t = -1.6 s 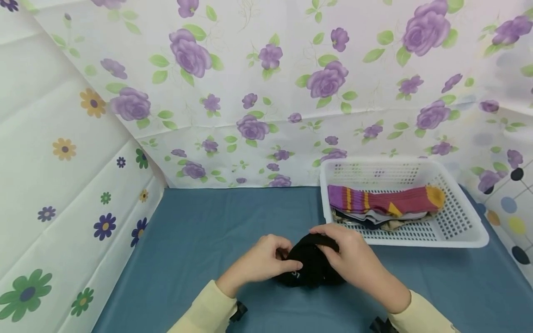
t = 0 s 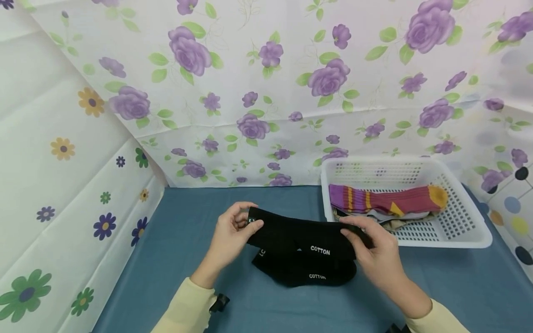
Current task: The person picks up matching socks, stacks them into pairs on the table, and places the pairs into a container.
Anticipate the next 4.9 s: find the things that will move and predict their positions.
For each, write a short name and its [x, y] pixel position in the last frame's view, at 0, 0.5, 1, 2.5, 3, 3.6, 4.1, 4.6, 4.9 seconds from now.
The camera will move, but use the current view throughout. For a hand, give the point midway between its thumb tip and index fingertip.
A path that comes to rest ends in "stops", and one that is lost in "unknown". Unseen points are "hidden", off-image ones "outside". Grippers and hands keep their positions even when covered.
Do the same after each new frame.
black ankle sock with COTTON lettering: [306, 237] [300, 234] [301, 250] [304, 263] stops
left hand: [258, 214] [255, 224] [261, 233] [268, 245] [266, 245] [275, 250] [277, 262] [273, 250] [264, 237]
right hand: [337, 226] [335, 237] [332, 255] [332, 264] [334, 267] [331, 264] [328, 269] [330, 263] [333, 254]

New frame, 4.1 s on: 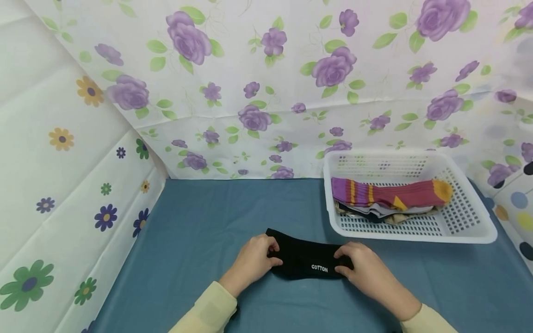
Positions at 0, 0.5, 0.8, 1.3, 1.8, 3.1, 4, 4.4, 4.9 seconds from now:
black ankle sock with COTTON lettering: [306, 257] [307, 257] [306, 257] [305, 257] [305, 261] [306, 245] [323, 222] [331, 214] [355, 191]
black ankle sock with COTTON lettering: hidden hidden hidden hidden hidden [304, 251] [321, 226] [330, 217] [354, 195]
left hand: [278, 255] [274, 242] [265, 229] [266, 235] [265, 241] [260, 223] [262, 212] [271, 207] [300, 184]
right hand: [329, 262] [331, 256] [335, 248] [336, 250] [335, 259] [342, 243] [363, 210] [378, 210] [399, 186]

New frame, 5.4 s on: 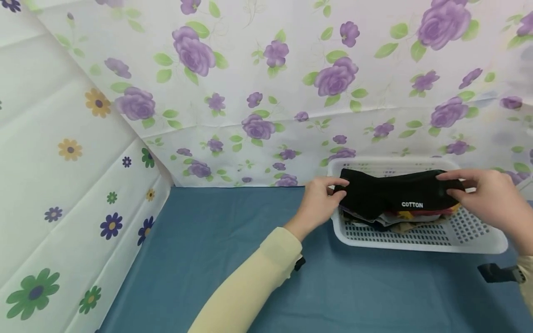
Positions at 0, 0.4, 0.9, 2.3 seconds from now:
left hand: [342, 188] [355, 189] [352, 194] unknown
right hand: [436, 184] [437, 187] [427, 194] unknown

